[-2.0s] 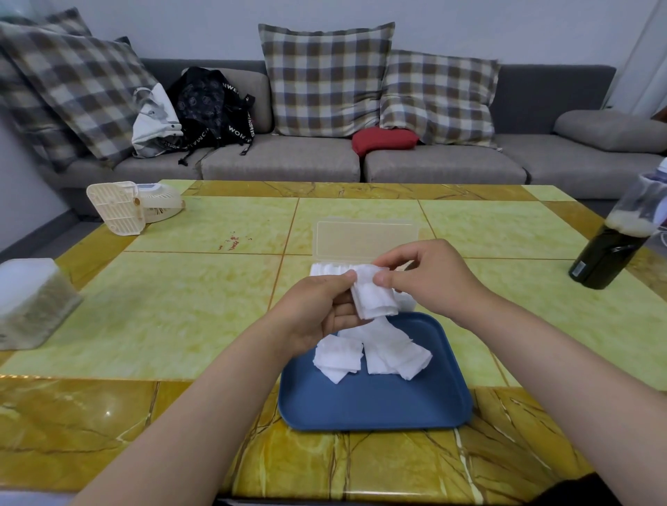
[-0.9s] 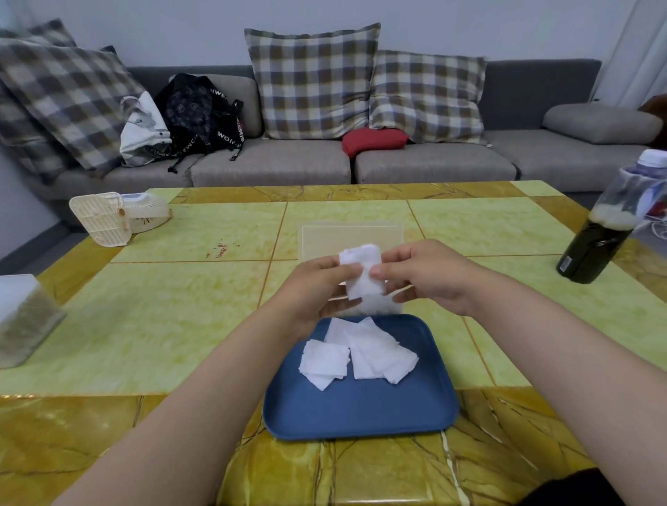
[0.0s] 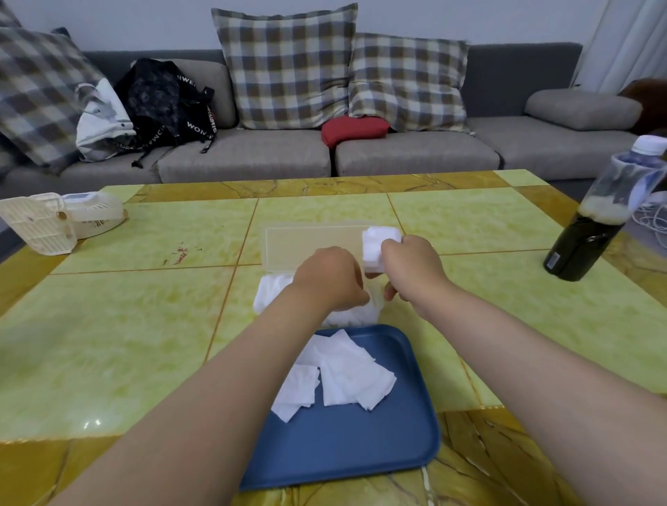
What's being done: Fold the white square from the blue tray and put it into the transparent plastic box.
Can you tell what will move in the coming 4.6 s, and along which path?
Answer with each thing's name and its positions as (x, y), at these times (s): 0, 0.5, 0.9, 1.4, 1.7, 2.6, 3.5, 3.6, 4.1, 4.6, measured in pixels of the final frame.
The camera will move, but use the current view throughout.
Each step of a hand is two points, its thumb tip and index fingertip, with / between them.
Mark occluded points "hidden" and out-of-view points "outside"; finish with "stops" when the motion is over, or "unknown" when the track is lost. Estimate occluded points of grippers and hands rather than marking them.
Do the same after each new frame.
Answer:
stack of white cotton squares: (379, 248) (354, 270) hidden hidden hidden hidden hidden hidden hidden hidden
white cotton squares: (350, 360) (350, 360) (350, 360) (350, 360) (350, 360) (339, 362) (334, 333) (333, 330) (335, 319) (325, 307)
left hand: (360, 293)/(354, 296) (329, 292)/(318, 279) (340, 289)/(327, 279) (342, 308)/(345, 281) (338, 317)/(330, 267) (313, 354)/(346, 330) (300, 303)/(302, 306) (293, 302)/(297, 306) (315, 313)/(333, 317) (309, 303)/(322, 303)
right hand: (393, 258)/(385, 258) (370, 279)/(376, 281) (360, 287)/(359, 287) (365, 269)/(365, 269) (345, 318)/(338, 276) (340, 370)/(358, 361) (354, 365)/(352, 362) (361, 357)/(365, 364) (335, 324)/(364, 325) (336, 322)/(326, 318)

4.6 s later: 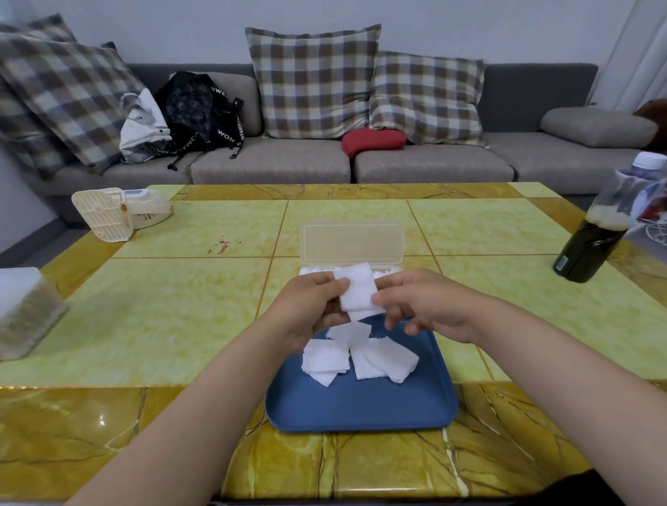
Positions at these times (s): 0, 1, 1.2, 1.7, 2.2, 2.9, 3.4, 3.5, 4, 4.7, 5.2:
white cotton squares: (359, 289) (358, 282) (363, 288) (363, 297) (350, 294) (350, 311) (352, 319) (355, 315) (363, 298) (350, 301) (364, 301)
white cotton square: (393, 359) (393, 359) (393, 359) (393, 359) (399, 367) (398, 372) (413, 331) (401, 308) (366, 296) hidden hidden
white cotton square: (368, 364) (368, 364) (368, 364) (368, 364) (368, 364) (368, 364) (368, 364) (368, 364) (368, 364) (393, 370) (366, 301)
left hand: (347, 283)/(357, 285) (350, 284)/(364, 281) (351, 279)/(365, 282) (358, 290)/(360, 298) (342, 289)/(344, 292) (340, 303)/(341, 314) (341, 311)/(342, 322) (343, 308)/(345, 318) (348, 290)/(365, 291) (337, 292)/(344, 298) (356, 300)/(364, 305)
right hand: (371, 299)/(361, 296) (371, 294)/(369, 294) (378, 303)/(384, 302) (384, 303)/(393, 314) (383, 360)/(383, 346) (381, 359)/(411, 358) (412, 334)/(424, 331) (405, 311)/(412, 310) (363, 295)/(380, 299) (388, 377)/(390, 362) (365, 299)/(372, 302)

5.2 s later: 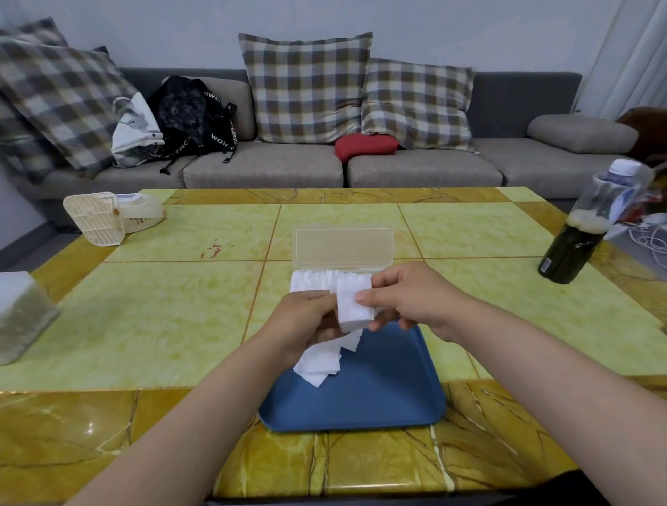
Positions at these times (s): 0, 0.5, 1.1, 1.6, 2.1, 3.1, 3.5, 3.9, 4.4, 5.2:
white cotton squares: (354, 303) (358, 306) (392, 242) (404, 254) (392, 255) hidden hidden hidden hidden hidden
left hand: (346, 301)/(355, 306) (352, 286)/(359, 306) (363, 249)/(361, 240) (381, 281)/(384, 290) (377, 288)/(376, 285) (352, 291)/(335, 272) (364, 282)/(357, 275) (366, 310)/(361, 274) (343, 313)/(333, 266) (328, 287)/(335, 266)
right hand: (355, 301)/(362, 303) (356, 306)/(369, 302) (394, 248)/(391, 248) (416, 265)/(406, 266) (406, 265)/(395, 264) (378, 278)/(376, 275) (364, 278)/(372, 283) (381, 261)/(390, 265) (357, 312)/(363, 267) (354, 297)/(340, 290)

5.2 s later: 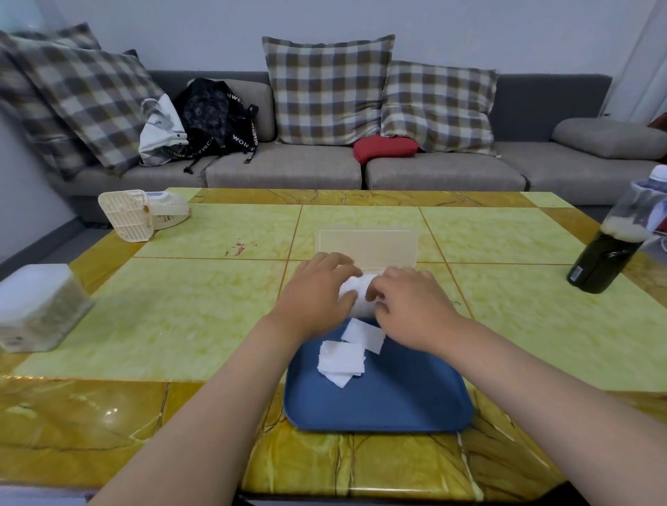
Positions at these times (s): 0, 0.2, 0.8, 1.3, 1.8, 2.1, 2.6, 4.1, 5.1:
small pile of white cotton squares: (341, 360) (341, 360) (338, 350) (363, 325) (368, 353) (363, 348) (371, 308) (374, 309) (373, 297)
white cotton square: (364, 335) (364, 335) (360, 325) (357, 317) (355, 308) (343, 309) (336, 304) (353, 312) hidden
left hand: (353, 289)/(361, 268) (339, 328)/(351, 327) (340, 369)/(344, 334) (356, 301)/(357, 321) (355, 301)/(354, 305) (338, 297)/(340, 303) (331, 295)/(333, 300) (362, 300)/(362, 305) (350, 296)/(356, 300)
right hand: (379, 299)/(365, 292) (355, 342)/(353, 334) (350, 343)/(352, 350) (384, 318)/(375, 327) (370, 311)/(382, 328) (366, 366)/(372, 338) (370, 316)/(374, 323) (372, 317)/(372, 301) (385, 292)/(387, 297)

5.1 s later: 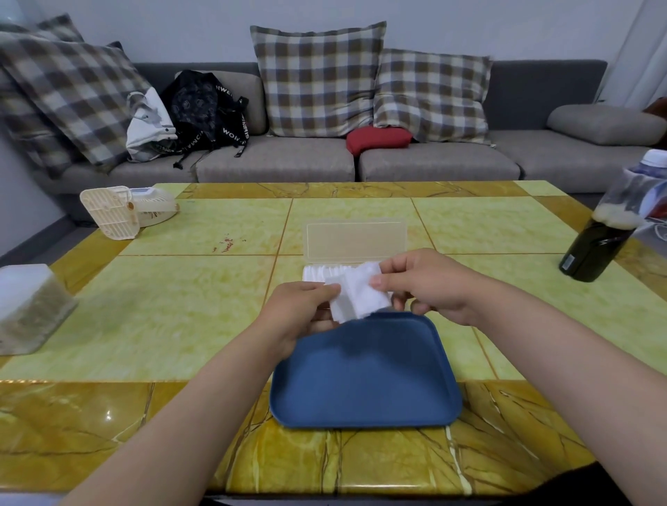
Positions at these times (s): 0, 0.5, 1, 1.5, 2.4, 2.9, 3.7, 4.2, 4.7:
small pile of white cotton squares: (361, 291) (361, 292) (370, 270) (428, 235) (396, 249) (368, 265) hidden hidden hidden
left hand: (337, 291)/(344, 295) (342, 274)/(357, 286) (361, 274)/(367, 272) (404, 275)/(409, 273) (385, 279)/(374, 282) (362, 279)/(345, 270) (369, 284)/(365, 261) (360, 296)/(352, 254) (353, 297)/(340, 255)
right hand: (372, 286)/(374, 291) (365, 286)/(370, 288) (371, 274)/(370, 276) (429, 236)/(425, 241) (402, 249)/(402, 260) (377, 265)/(388, 273) (373, 273)/(389, 274) (358, 291)/(360, 255) (350, 300)/(352, 259)

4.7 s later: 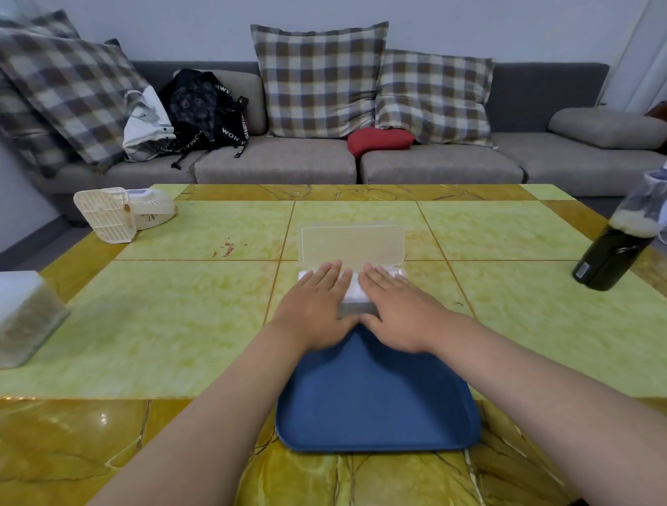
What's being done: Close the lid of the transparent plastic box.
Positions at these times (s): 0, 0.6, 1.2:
transparent plastic box lid: (351, 245) (351, 247) (358, 286)
left hand: (362, 307)/(348, 262) (297, 232)/(291, 228) (321, 278)/(326, 273)
right hand: (359, 310)/(360, 266) (402, 243)/(411, 217) (398, 285)/(381, 269)

